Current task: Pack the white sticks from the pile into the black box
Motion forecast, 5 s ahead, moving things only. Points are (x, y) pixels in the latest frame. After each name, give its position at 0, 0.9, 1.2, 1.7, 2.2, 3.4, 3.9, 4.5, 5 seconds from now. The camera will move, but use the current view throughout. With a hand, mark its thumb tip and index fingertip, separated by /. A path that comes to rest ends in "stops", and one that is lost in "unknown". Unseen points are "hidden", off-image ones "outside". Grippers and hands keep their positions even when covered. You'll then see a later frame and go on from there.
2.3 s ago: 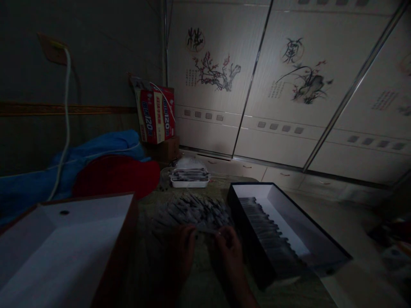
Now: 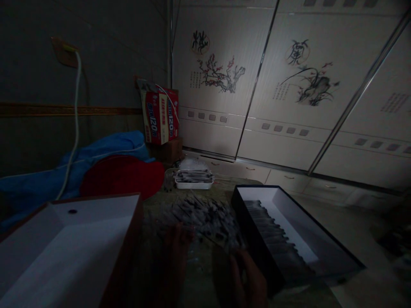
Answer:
white stick in clear sleeve: hidden (208, 241) (200, 240) (199, 238) (214, 241) (215, 242) stops
right hand: (233, 259)/(229, 254) (228, 261)/(222, 252) (211, 250)/(205, 248) (208, 240)/(205, 242) (227, 252)/(221, 246) (225, 252)/(220, 247) (223, 265)/(223, 255) (223, 259)/(222, 248) (221, 265)/(222, 253)

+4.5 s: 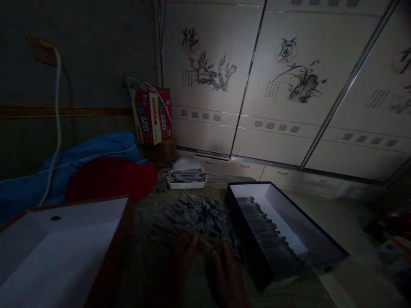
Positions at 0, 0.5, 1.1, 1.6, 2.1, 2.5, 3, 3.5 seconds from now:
white stick in clear sleeve: (205, 243) (205, 243) (205, 244) (206, 244) (206, 245) (227, 242) (229, 241) (241, 230)
left hand: (199, 236)/(195, 236) (200, 235)/(198, 236) (201, 236)/(198, 238) (200, 235)/(197, 237) (203, 239)/(202, 241) (189, 228)/(190, 227) (187, 249)/(194, 244) (214, 246)/(221, 237)
right hand: (214, 258)/(214, 247) (212, 263)/(214, 251) (212, 267)/(214, 253) (215, 258)/(214, 247) (213, 260)/(212, 246) (227, 252)/(227, 244) (231, 254)/(229, 243) (235, 252)/(232, 244)

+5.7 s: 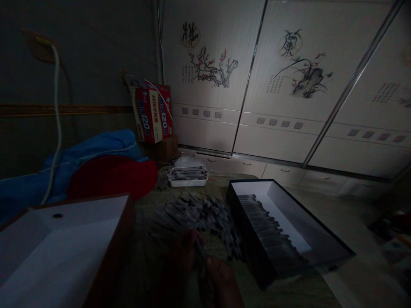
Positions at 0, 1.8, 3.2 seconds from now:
white stick in clear sleeve: (200, 250) (256, 200) hidden
right hand: (209, 257)/(205, 277) (263, 203)/(257, 201) (203, 239)/(200, 241)

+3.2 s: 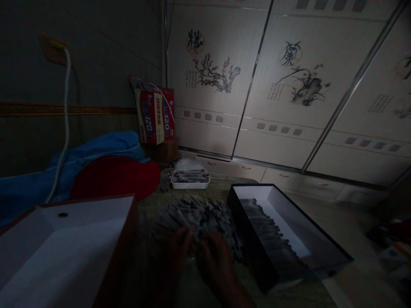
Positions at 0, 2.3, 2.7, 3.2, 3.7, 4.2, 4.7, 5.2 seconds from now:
white stick in clear sleeve: (195, 241) (204, 237) (194, 237) (207, 240) stops
left hand: (193, 229)/(194, 236) (183, 235)/(179, 229) (182, 235)/(181, 228) (190, 231)/(188, 231) (202, 235)/(199, 235) (202, 238)/(200, 239) stops
right hand: (206, 241)/(203, 243) (222, 240)/(217, 244) (210, 241)/(204, 228) (220, 243)/(214, 243) (218, 249)/(216, 248) (219, 248)/(215, 250) (219, 255)/(217, 247) (217, 259)/(217, 249)

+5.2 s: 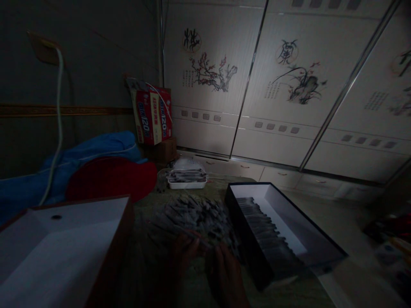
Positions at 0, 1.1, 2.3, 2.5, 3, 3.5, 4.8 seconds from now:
white stick in clear sleeve: (204, 243) (205, 244) (224, 238) (224, 239) (224, 241) (213, 250) (199, 251)
right hand: (214, 258)/(214, 248) (214, 257)/(211, 248) (223, 252)/(220, 242) (224, 250)/(223, 241) (223, 251)/(220, 242) (214, 264)/(209, 259) (205, 265)/(203, 273)

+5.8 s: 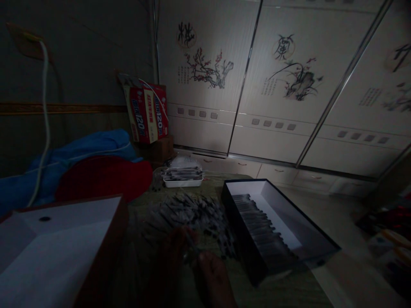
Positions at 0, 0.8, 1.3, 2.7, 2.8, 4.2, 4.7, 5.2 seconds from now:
white stick in clear sleeve: (193, 252) (248, 203) (249, 199) hidden hidden hidden hidden hidden
left hand: (187, 226)/(194, 235) (187, 235)/(191, 233) (184, 234)/(188, 232) unknown
right hand: (203, 255)/(197, 264) (254, 204)/(255, 201) (254, 196)/(252, 195) (195, 235)/(188, 232) (200, 235)/(194, 234) unknown

